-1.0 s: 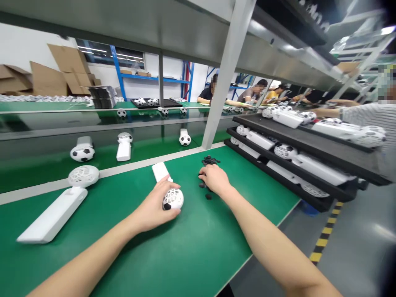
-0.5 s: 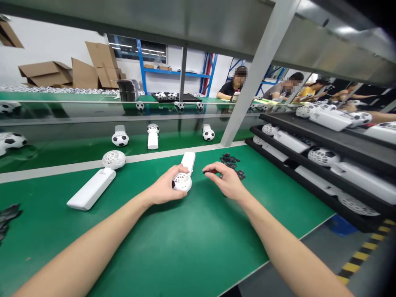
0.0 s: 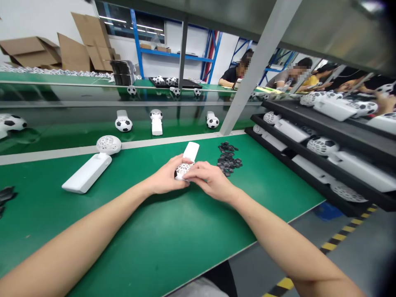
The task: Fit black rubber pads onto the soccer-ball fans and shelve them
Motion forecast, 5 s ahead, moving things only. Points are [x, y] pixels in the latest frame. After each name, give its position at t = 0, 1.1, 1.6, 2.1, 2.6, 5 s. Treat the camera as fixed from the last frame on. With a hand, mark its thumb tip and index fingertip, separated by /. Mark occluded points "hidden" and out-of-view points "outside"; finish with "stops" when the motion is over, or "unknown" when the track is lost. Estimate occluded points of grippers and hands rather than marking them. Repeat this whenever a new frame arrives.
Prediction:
white soccer-ball handheld fan: [187, 163] [188, 157] [187, 163] [190, 163] [193, 166] [221, 110]
white soccer-ball handheld fan: [95, 164] [95, 164] [95, 164] [95, 164] [95, 164] [112, 162]
small black rubber pad: hidden hidden [211, 158] [195, 175] [189, 174] hidden
left hand: [189, 182]/[194, 161] [180, 171]/[183, 159] [179, 176]/[185, 159] [180, 184]/[189, 164] [187, 182]/[186, 164] [140, 151]/[128, 143]
right hand: [192, 176]/[185, 178] [225, 157]/[220, 157] [212, 158]/[208, 157] [196, 177]/[194, 178] [192, 174]/[191, 176] [209, 160]/[210, 159]

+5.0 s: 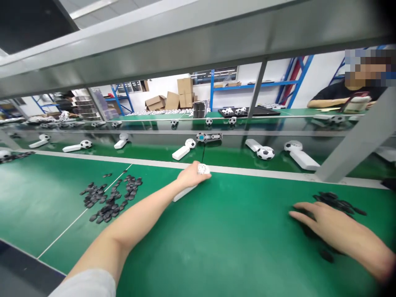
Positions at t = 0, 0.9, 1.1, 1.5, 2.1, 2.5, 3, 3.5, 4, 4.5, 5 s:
white soccer-ball handheld fan: [193, 180] [244, 203] [245, 204] [243, 203] [245, 205] [244, 191] [246, 191] [243, 189] [243, 190] stops
small black rubber pad: hidden [270, 207] [259, 214] [252, 212] [251, 215] [237, 199] [241, 199] [241, 199] [240, 199] hidden hidden
small black rubber pad: hidden hidden hidden hidden hidden hidden [305, 199] [255, 207] [255, 207] [251, 208] [248, 208]
left hand: [210, 176]/[200, 166] [255, 219]/[251, 183] [260, 225]/[253, 183] [268, 229]/[253, 187] [258, 222]/[255, 193] [233, 194]/[256, 190] [259, 217]/[255, 187] [265, 220]/[255, 187] [263, 219]/[255, 190] [260, 218]/[260, 196] [257, 219]/[260, 198]
right hand: [293, 211]/[294, 209] [276, 210]/[269, 208] [262, 215]/[257, 214] [257, 214]/[250, 214] [271, 201]/[268, 192] [326, 211]/[325, 209] [304, 202]/[303, 200] [263, 210]/[253, 208] [259, 209]/[259, 208] [254, 211]/[259, 197] [252, 209]/[255, 196]

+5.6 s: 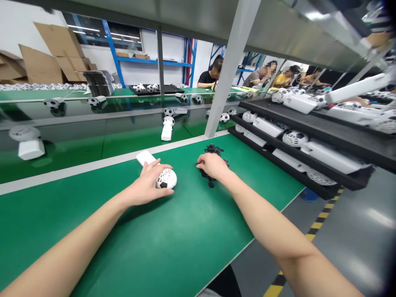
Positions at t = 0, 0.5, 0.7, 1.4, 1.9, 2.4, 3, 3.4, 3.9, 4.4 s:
white soccer-ball handheld fan: [158, 171] [164, 171] [165, 171] [166, 169] [167, 169] [169, 171] [175, 171] [182, 168] [192, 123] [192, 123]
white soccer-ball handheld fan: [28, 143] [28, 143] [28, 143] [28, 143] [28, 143] [28, 143] [28, 143] [28, 143] [28, 143] [84, 122]
small black rubber pad: hidden [181, 169] [170, 186] [170, 185] [171, 183] [155, 182] hidden hidden hidden hidden
small black rubber pad: hidden hidden hidden hidden hidden [192, 158] [169, 182] hidden hidden hidden
left hand: [174, 191]/[173, 170] [169, 197]/[172, 170] [169, 197]/[173, 173] [174, 192]/[176, 175] [176, 192]/[173, 172] [162, 190]/[168, 169] [169, 186]/[169, 173] [171, 183]/[171, 166] [126, 129]/[116, 125] [118, 134]/[115, 134]
right hand: [199, 166]/[199, 165] [182, 169]/[181, 169] [171, 186]/[172, 185] [171, 188]/[176, 183] [206, 156]/[205, 156] [194, 159]/[191, 158] [170, 180]/[171, 181] [174, 177]/[178, 173] unknown

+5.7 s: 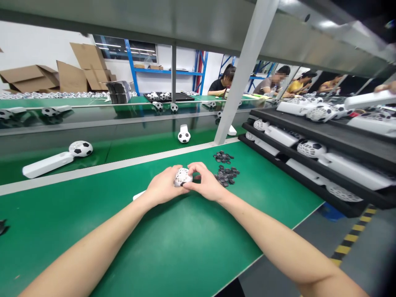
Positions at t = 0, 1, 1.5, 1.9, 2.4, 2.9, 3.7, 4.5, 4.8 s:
white soccer-ball handheld fan: [171, 183] [172, 178] [170, 176] [168, 175] [166, 173] [165, 175] [167, 174] [178, 175] [182, 175]
small black rubber pad: [183, 184] [177, 184] [176, 184] [174, 183] [172, 182] [172, 185] hidden hidden hidden
small black rubber pad: hidden [201, 166] [189, 174] [190, 171] [195, 172] [183, 185] [182, 183] [182, 188] [175, 187]
left hand: [190, 189]/[184, 169] [171, 183]/[187, 169] unknown
right hand: [185, 186]/[189, 177] [204, 166]/[203, 169] [189, 176]/[188, 176] [193, 174]/[187, 170] [196, 172]/[194, 172] [184, 185]/[184, 184] [182, 182]/[183, 173] [218, 163]/[217, 161] [222, 166]/[219, 165]

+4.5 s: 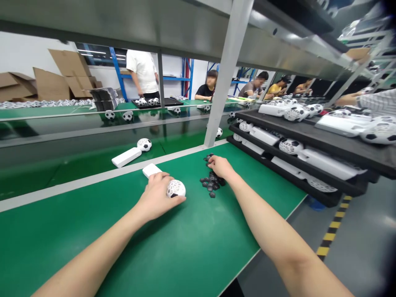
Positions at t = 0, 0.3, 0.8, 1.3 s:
small black rubber pad: [174, 196] [167, 196] [164, 195] hidden
small black rubber pad: hidden hidden [212, 166] [186, 176]
left hand: [183, 198]/[175, 181] [175, 205]/[181, 183] [176, 207]/[179, 183] [173, 202]/[177, 179]
right hand: [209, 166]/[208, 164] [213, 169]/[211, 168] [212, 169]/[212, 168] [190, 177]/[186, 177]

